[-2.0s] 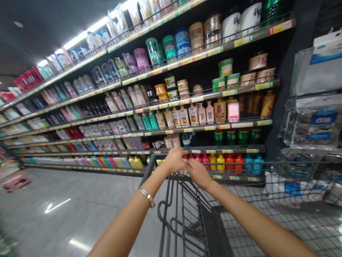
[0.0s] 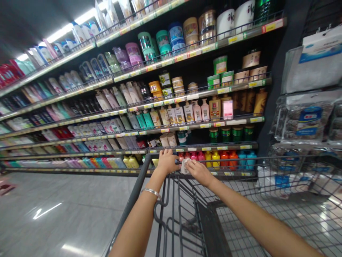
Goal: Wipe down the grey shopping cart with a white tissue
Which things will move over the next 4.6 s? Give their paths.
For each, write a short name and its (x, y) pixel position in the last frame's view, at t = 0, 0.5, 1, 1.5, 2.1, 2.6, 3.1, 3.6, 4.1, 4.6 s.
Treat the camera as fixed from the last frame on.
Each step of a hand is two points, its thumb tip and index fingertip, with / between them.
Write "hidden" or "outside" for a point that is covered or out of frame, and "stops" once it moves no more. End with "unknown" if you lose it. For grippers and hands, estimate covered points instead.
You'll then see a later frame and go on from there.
white tissue: (185, 166) (201, 182) (189, 169) (193, 172) (198, 170) (195, 169) (199, 171) (201, 170) (207, 175) (203, 173)
left hand: (180, 166)/(179, 159) (177, 165)/(178, 161) (177, 164)/(178, 160) (177, 163)/(178, 160) (191, 165)/(189, 159) (190, 170)/(188, 161) (191, 170)/(189, 161) stops
right hand: (188, 168)/(184, 165) (206, 182)/(202, 182) (192, 170)/(189, 168) (197, 172)/(193, 170) (203, 172)/(198, 170) (199, 169)/(196, 168) (205, 172)/(200, 172) (205, 170)/(201, 169) (214, 179)/(207, 177) (210, 174)/(204, 173)

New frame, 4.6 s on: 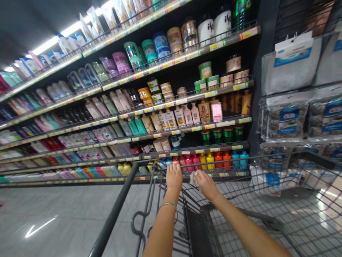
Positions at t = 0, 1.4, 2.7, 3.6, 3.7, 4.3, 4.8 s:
white tissue: (193, 178) (200, 173) (215, 182) (213, 171) (213, 171) (217, 170) (225, 167)
right hand: (200, 178)/(195, 178) (205, 175)/(199, 175) (220, 182)/(212, 180) (219, 173)/(212, 172) (220, 174)/(213, 173) (222, 166)/(218, 163) (227, 165)/(228, 167)

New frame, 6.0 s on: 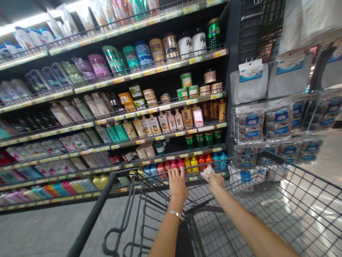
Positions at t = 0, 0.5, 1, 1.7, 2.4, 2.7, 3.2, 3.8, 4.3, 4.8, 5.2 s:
white tissue: (207, 172) (206, 171) (204, 167) (200, 173) (207, 176) (206, 166) (192, 177) (191, 176) (185, 176) (208, 181) (202, 172)
left hand: (186, 187)/(181, 166) (188, 187)/(181, 166) (187, 187)/(181, 166) (186, 186)/(181, 166) (187, 187)/(181, 166) (188, 185)/(181, 166) (181, 178)/(182, 167) (181, 176)/(182, 168) stops
right hand: (204, 167)/(208, 170) (204, 166)/(208, 168) (201, 162)/(205, 163) (207, 175)/(201, 174) (214, 179)/(208, 178) (211, 170)/(206, 161) (197, 178)/(190, 176) (194, 175)/(190, 175) (188, 175)/(186, 178) (213, 185)/(210, 188) (206, 171)/(202, 172)

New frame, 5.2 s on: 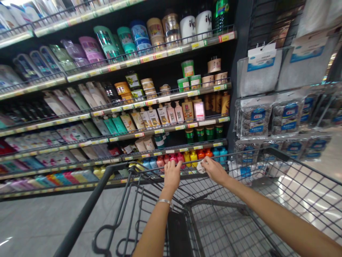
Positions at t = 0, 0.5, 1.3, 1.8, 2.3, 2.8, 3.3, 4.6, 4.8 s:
white tissue: (201, 167) (197, 156) (210, 171) (211, 161) (218, 173) (216, 168) (219, 154) (182, 164) (178, 165)
left hand: (177, 170)/(181, 162) (177, 170)/(181, 162) (176, 170)/(181, 162) (177, 169)/(181, 162) (176, 170)/(180, 162) (176, 169)/(180, 161) (176, 169)/(180, 161) (147, 175)/(145, 168) (136, 177)/(136, 168)
right hand: (206, 166)/(201, 167) (204, 159)/(198, 155) (215, 175)/(209, 174) (217, 166)/(212, 163) (223, 174)/(219, 172) (218, 162)/(218, 163) (224, 159)/(218, 153) (187, 166)/(181, 164) (182, 167)/(178, 166)

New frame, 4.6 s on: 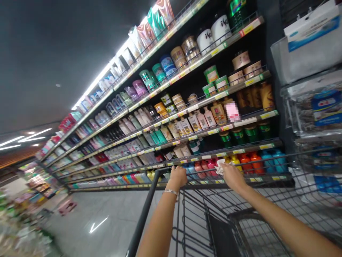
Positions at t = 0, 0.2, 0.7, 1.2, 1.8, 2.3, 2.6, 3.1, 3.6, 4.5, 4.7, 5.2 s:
white tissue: (220, 167) (216, 168) (188, 176) (188, 178) (213, 190) (209, 188) (190, 181) (209, 190) (207, 188) (216, 189) (208, 183) (214, 184)
left hand: (188, 177)/(186, 170) (179, 178)/(178, 170) (178, 179)/(176, 173) (179, 178)/(176, 172) unknown
right hand: (226, 169)/(220, 167) (221, 170)/(216, 170) (192, 179)/(187, 176) (192, 182)/(186, 180) (219, 195)/(211, 193) (213, 192)/(208, 193) (194, 183)/(190, 182) (210, 196)/(206, 196) (209, 191)/(205, 190) (220, 192)/(215, 196) (211, 185)/(204, 182) (216, 188)/(213, 191)

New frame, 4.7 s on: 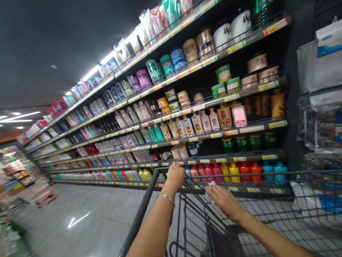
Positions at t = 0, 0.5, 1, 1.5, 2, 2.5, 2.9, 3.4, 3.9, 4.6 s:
white tissue: (210, 191) (215, 193) (229, 209) (216, 200) (222, 196) (226, 198) (218, 190) (232, 199) (218, 189) (232, 198)
left hand: (186, 177)/(183, 172) (183, 178)/(181, 173) (181, 178)/(179, 172) (182, 178)/(179, 172) (180, 175)/(180, 172) (181, 173)/(183, 170) (181, 174)/(183, 171) stops
right hand: (214, 193)/(206, 190) (218, 198)/(213, 200) (235, 211)/(229, 214) (217, 201)/(214, 202) (225, 205)/(222, 205) (227, 207)/(227, 208) (219, 197)/(220, 198) (235, 203)/(233, 203) (221, 191)/(220, 190) (233, 204)/(231, 205)

